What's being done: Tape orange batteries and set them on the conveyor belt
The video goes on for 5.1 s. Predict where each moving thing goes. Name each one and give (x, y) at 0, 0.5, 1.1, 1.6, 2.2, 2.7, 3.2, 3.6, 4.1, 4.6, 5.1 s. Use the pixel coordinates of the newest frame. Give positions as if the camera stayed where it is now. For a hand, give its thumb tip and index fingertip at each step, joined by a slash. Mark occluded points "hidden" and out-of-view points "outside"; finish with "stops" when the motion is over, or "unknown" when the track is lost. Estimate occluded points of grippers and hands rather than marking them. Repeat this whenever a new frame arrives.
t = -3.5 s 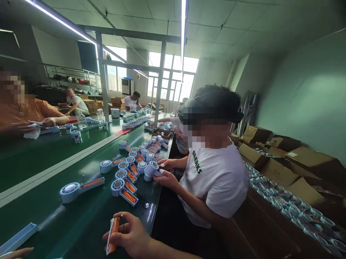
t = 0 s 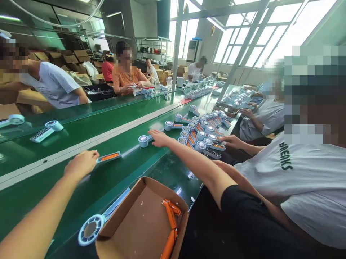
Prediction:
orange battery: (110, 157) (128, 148) (146, 139) stops
orange battery: (169, 245) (169, 245) (169, 245) (169, 245) (171, 243) (151, 218) (150, 243) outside (186, 161) (184, 173) (191, 160)
light blue fan housing: (101, 159) (121, 150) (139, 141) stops
light blue fan housing: (147, 140) (156, 152) (167, 169) (167, 169) (167, 169) (167, 169) (167, 169) (167, 169) (167, 169) (167, 169) (168, 164)

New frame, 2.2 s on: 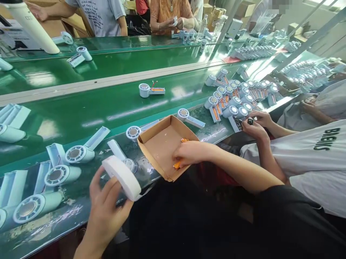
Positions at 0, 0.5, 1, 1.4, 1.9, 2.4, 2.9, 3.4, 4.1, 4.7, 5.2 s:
white tape roll: (122, 178) (136, 173) (145, 169) (143, 167) (142, 184) (96, 194) (96, 194) (96, 194) (96, 194) (96, 194) (88, 199)
orange battery: (178, 164) (175, 137) (175, 147) (164, 157) (228, 97) (210, 119) (217, 118) (188, 99) (153, 104) (154, 103) (170, 97)
orange battery: (177, 147) (177, 147) (177, 147) (177, 147) (177, 147) (177, 147) (177, 147) (177, 147) (177, 147) (177, 147) (165, 141)
light blue fan housing: (189, 118) (189, 118) (189, 118) (189, 118) (189, 118) (189, 118) (193, 114) (146, 102) (146, 101) (140, 96) (142, 104)
left hand: (129, 188)/(131, 180) (136, 183)/(140, 179) (139, 180)/(147, 173) (130, 180)/(148, 170) (129, 203)/(140, 186) (139, 133)/(144, 125) (188, 120)/(190, 116) (142, 110)/(143, 111) (147, 102)/(149, 104) (139, 109)/(139, 102) (88, 218)/(96, 198)
right hand: (179, 165)/(176, 162) (179, 137)/(180, 133) (178, 150)/(174, 142) (164, 169)/(159, 150) (208, 112)/(205, 103) (210, 119)/(210, 113) (218, 119)/(219, 116) (187, 101)/(188, 96) (153, 108)/(151, 104) (159, 112)/(158, 111) (165, 142)/(160, 140)

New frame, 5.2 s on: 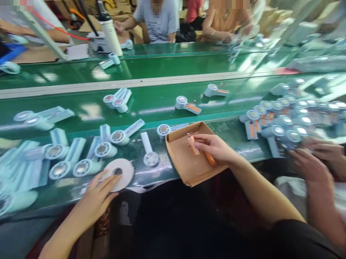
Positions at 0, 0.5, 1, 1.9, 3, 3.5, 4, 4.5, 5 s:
white tape roll: (118, 174) (138, 165) (158, 170) (120, 176) (131, 169) stops
orange battery: (194, 145) (168, 209) (200, 174) (231, 117) hidden (182, 101) (184, 102) (190, 99) (201, 93)
light blue fan housing: (122, 101) (122, 101) (122, 101) (122, 101) (172, 103) (176, 104) (180, 103) (185, 103) (194, 97)
left hand: (115, 189)/(124, 176) (131, 183)/(134, 172) (142, 181)/(160, 179) (122, 191)/(127, 176) (167, 112)/(170, 115) (175, 104)/(176, 106) (178, 103)/(179, 105) (181, 103)/(183, 105) (134, 157)/(134, 156)
right hand: (194, 146)/(187, 142) (173, 231)/(165, 209) (193, 185)/(194, 162) (228, 118)/(239, 103) unknown

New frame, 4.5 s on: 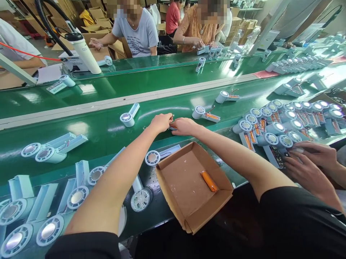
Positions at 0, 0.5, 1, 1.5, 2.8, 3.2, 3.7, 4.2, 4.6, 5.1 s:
white tape roll: (122, 218) (122, 218) (103, 233) (133, 230) (149, 203) (152, 198) (171, 211) (92, 236) (97, 231) (103, 225)
orange battery: (184, 118) (200, 109) stops
orange battery: (209, 181) (204, 183) (195, 185) (180, 239) (189, 208) (181, 215) (192, 187) (222, 140) (211, 129) (183, 117)
light blue fan housing: (171, 125) (194, 113) stops
light blue fan housing: (130, 116) (130, 116) (130, 116) (130, 116) (130, 116) (130, 116) (130, 116) (130, 116) (163, 103) (169, 124)
left hand: (169, 120)/(170, 121) (116, 206)/(118, 203) (94, 256)/(102, 241) (158, 232)/(158, 218) (138, 227)/(150, 217) (137, 221)/(152, 209) (178, 238)/(170, 225) (89, 228)/(90, 212) (170, 115)/(166, 111) (160, 131)/(167, 130)
right hand: (173, 130)/(171, 128) (203, 183)/(202, 173) (198, 188)/(191, 173) (180, 247)/(182, 223) (186, 231)/(182, 201) (176, 239)/(172, 202) (185, 198)/(198, 165) (217, 138)/(216, 132) (210, 127)/(211, 121) (180, 119)/(179, 110)

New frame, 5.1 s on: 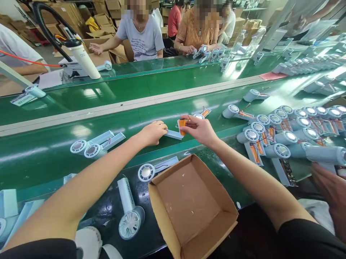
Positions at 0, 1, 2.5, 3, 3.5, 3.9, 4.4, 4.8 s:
shallow cardboard tray: (192, 207) (192, 207) hidden outside outside outside stops
left hand: (159, 139)/(166, 138) (172, 126)/(172, 119) outside outside outside outside unknown
right hand: (179, 129)/(178, 119) (180, 135)/(178, 131) unknown

